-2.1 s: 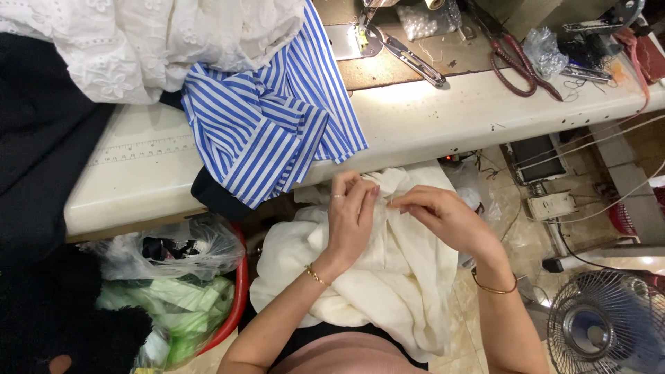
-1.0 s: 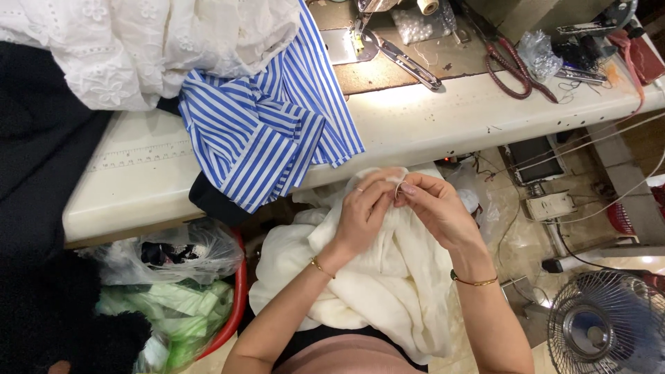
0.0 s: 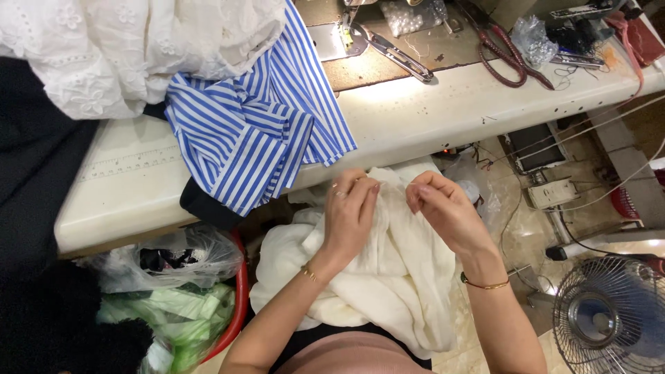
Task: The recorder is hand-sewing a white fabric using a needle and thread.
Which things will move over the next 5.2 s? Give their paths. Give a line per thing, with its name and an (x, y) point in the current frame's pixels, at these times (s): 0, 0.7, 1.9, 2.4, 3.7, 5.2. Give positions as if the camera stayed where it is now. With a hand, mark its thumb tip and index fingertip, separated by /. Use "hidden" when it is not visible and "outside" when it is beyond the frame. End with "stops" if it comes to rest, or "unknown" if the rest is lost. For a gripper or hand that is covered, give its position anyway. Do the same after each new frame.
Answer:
sewing needle with white thread: (401, 186) (407, 196) (386, 198) (396, 194) (399, 205) (426, 193)
left hand: (378, 191)/(377, 189) (392, 197)/(397, 199) (377, 204)/(377, 202) (389, 203)/(388, 200) (381, 206)/(377, 205) (405, 189)/(402, 192)
right hand: (419, 192)/(415, 197) (427, 190)/(419, 200) (392, 203)/(382, 193) (399, 193)/(398, 196) (415, 206)/(403, 216) (444, 197)/(440, 200)

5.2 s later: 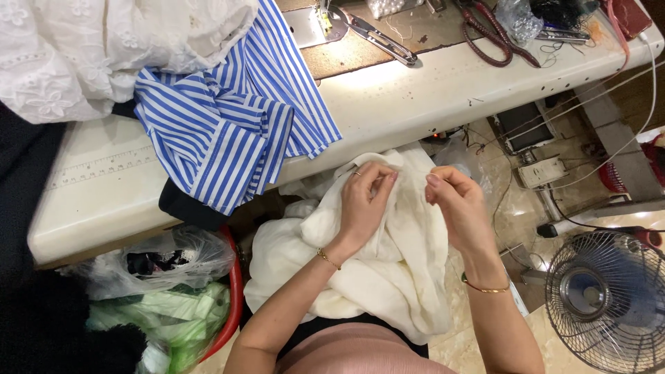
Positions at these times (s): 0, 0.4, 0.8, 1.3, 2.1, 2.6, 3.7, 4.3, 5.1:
cream-white fabric garment: (353, 251) (357, 248) (357, 248) (355, 250) (358, 247) (365, 246) (362, 248) (357, 248) (365, 244)
sewing needle with white thread: (416, 178) (419, 182) (393, 197) (396, 188) (424, 183) (427, 181) (409, 199) (408, 200) (419, 192)
left hand: (394, 175)/(391, 178) (399, 168)/(397, 172) (388, 184)/(385, 187) (390, 196)/(388, 198) (393, 169)/(393, 171) (382, 171)/(383, 175) (394, 204)/(400, 212) (398, 205)/(390, 211) (414, 184)/(393, 192)
right hand: (434, 180)/(430, 184) (436, 188)/(430, 199) (411, 205)/(395, 200) (404, 189)/(401, 192) (451, 191)/(446, 199) (453, 189)/(442, 194) (427, 192)/(417, 199) (424, 189)/(415, 197) (428, 201)/(417, 203)

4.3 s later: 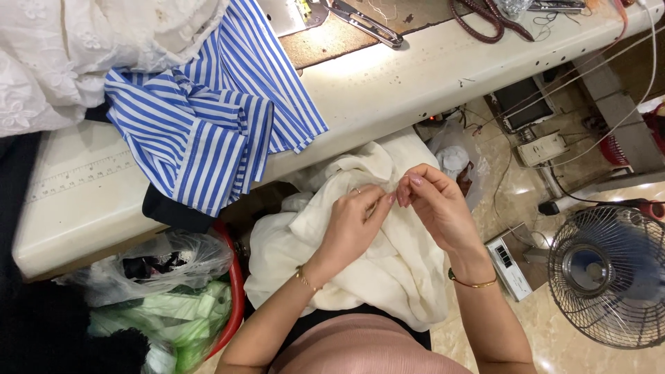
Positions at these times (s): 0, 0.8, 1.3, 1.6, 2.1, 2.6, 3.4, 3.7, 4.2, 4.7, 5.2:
cream-white fabric garment: (349, 241) (358, 236) (359, 235) (359, 233) (360, 232) (367, 229) (375, 227) (374, 228) (375, 234) (373, 230) (384, 231)
sewing needle with white thread: (399, 188) (410, 179) (416, 176) (415, 177) (417, 170) (414, 178) (418, 176) (432, 175) (427, 185) stops
left hand: (388, 194)/(380, 200) (404, 171)/(384, 181) (400, 172)/(390, 186) (405, 171)/(400, 186) (396, 155)/(380, 170) (406, 141)/(387, 158) (414, 182)/(423, 167) (422, 181)/(425, 174) (416, 173)/(420, 165) (324, 214)/(355, 232) (400, 203)/(401, 178)
right hand: (415, 176)/(406, 185) (419, 188)/(408, 191) (440, 167)/(430, 171) (436, 175)/(417, 168) (445, 175)/(430, 180) (422, 198)/(412, 200) (448, 169)/(437, 173) (447, 173)/(434, 173) (436, 194)/(425, 200) (443, 173)/(431, 180) (445, 188)/(432, 192)

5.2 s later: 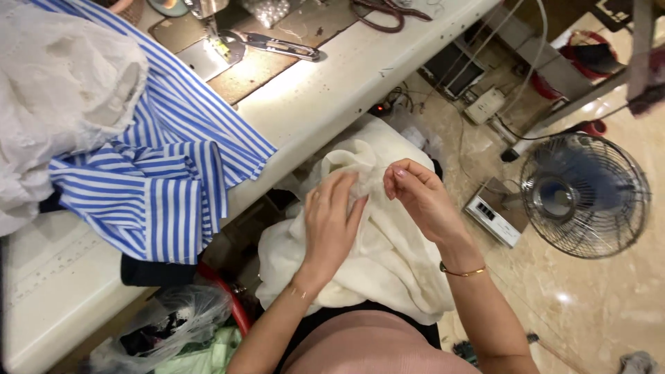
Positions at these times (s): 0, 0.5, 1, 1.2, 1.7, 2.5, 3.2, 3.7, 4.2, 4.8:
cream-white fabric garment: (359, 229) (359, 224) (362, 222) (363, 223) (359, 223) (367, 219) (354, 232) (338, 239) (350, 237) (353, 226)
sewing needle with white thread: (384, 178) (394, 171) (389, 164) (385, 163) (382, 165) (400, 167) (390, 163) (371, 164) (392, 165) (407, 162)
left hand: (362, 199)/(355, 176) (380, 174)/(386, 176) (384, 168)/(391, 163) (378, 164)/(384, 159) (372, 172)/(380, 157) (390, 166)/(391, 168) (384, 168)/(386, 165) (362, 165)/(363, 164) (382, 169)/(383, 168) (393, 168)/(396, 169)
right hand: (400, 171)/(390, 178) (413, 169)/(402, 176) (403, 177)/(389, 172) (401, 180)/(383, 170) (385, 173)/(377, 167) (397, 171)/(403, 172) (395, 161)/(394, 167) (368, 165)/(375, 163) (398, 166)/(400, 168) (426, 153)/(415, 159)

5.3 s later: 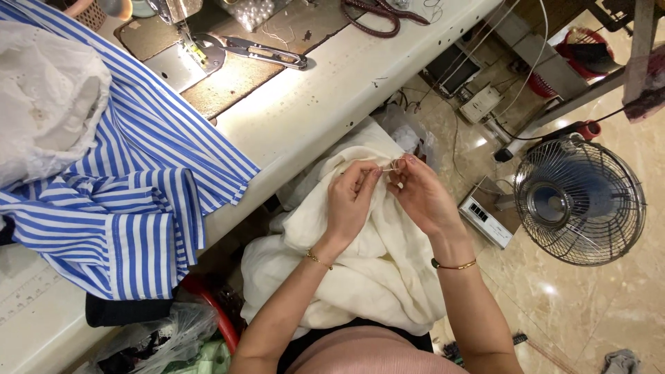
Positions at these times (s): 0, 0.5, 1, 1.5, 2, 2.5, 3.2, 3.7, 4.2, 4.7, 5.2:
cream-white fabric garment: (349, 244) (349, 241) (352, 239) (352, 238) (353, 236) (350, 237) (359, 242) (360, 236) (351, 232) (347, 236) (349, 238)
sewing needle with white thread: (391, 168) (395, 164) (394, 165) (399, 176) (396, 169) (410, 168) (390, 173) (383, 171) (376, 191) (381, 203) (382, 201)
left hand: (377, 171)/(377, 169) (383, 169)/(387, 159) (380, 164)/(381, 160) (385, 183)/(382, 174) (370, 168)/(379, 175) (392, 169)/(382, 173) (382, 153)/(371, 157) (368, 161)/(365, 169) (366, 212)/(363, 196) (369, 216)/(364, 213) (374, 213)/(373, 209)
right hand: (412, 161)/(407, 163) (411, 164)/(405, 168) (417, 161)/(397, 171) (423, 161)/(418, 173) (419, 164)/(411, 167) (433, 166)/(426, 171) (419, 178)/(404, 182) (422, 171)/(411, 177) (396, 179)/(388, 190) (398, 191)/(391, 203) (399, 191)/(393, 207)

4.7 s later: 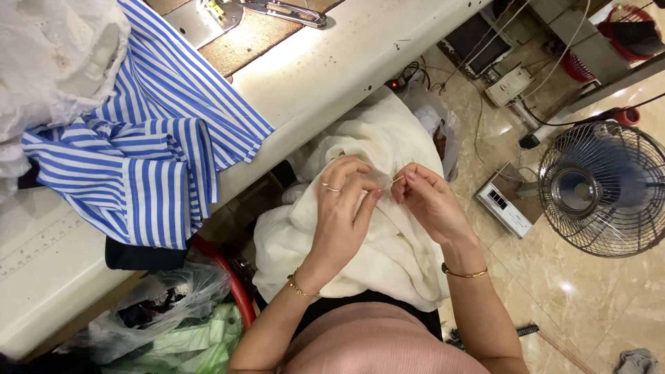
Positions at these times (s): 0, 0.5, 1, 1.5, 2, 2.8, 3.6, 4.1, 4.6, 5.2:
cream-white fabric garment: (355, 213) (357, 216) (365, 217) (364, 212) (368, 209) (370, 208) (369, 207) (368, 208) (354, 207) (355, 208)
sewing needle with white thread: (393, 182) (394, 180) (409, 169) (412, 166) (411, 164) (416, 166) (408, 177) (386, 175) (376, 173) (402, 162)
left hand: (379, 192)/(374, 189) (384, 192)/(384, 188) (402, 163)/(394, 164) (403, 165)/(403, 162) (402, 160)/(405, 156) (406, 153)/(408, 149) (371, 185)/(373, 184) (330, 199)/(331, 195) (350, 221)/(349, 196) (393, 164)/(403, 158)
right hand: (411, 171)/(403, 183) (412, 171)/(404, 187) (433, 179)/(414, 184) (442, 164)/(433, 175) (443, 170)/(422, 172) (447, 181)/(424, 175) (468, 162)/(448, 159) (434, 146)/(425, 150) (411, 148)/(401, 155) (427, 165)/(416, 171)

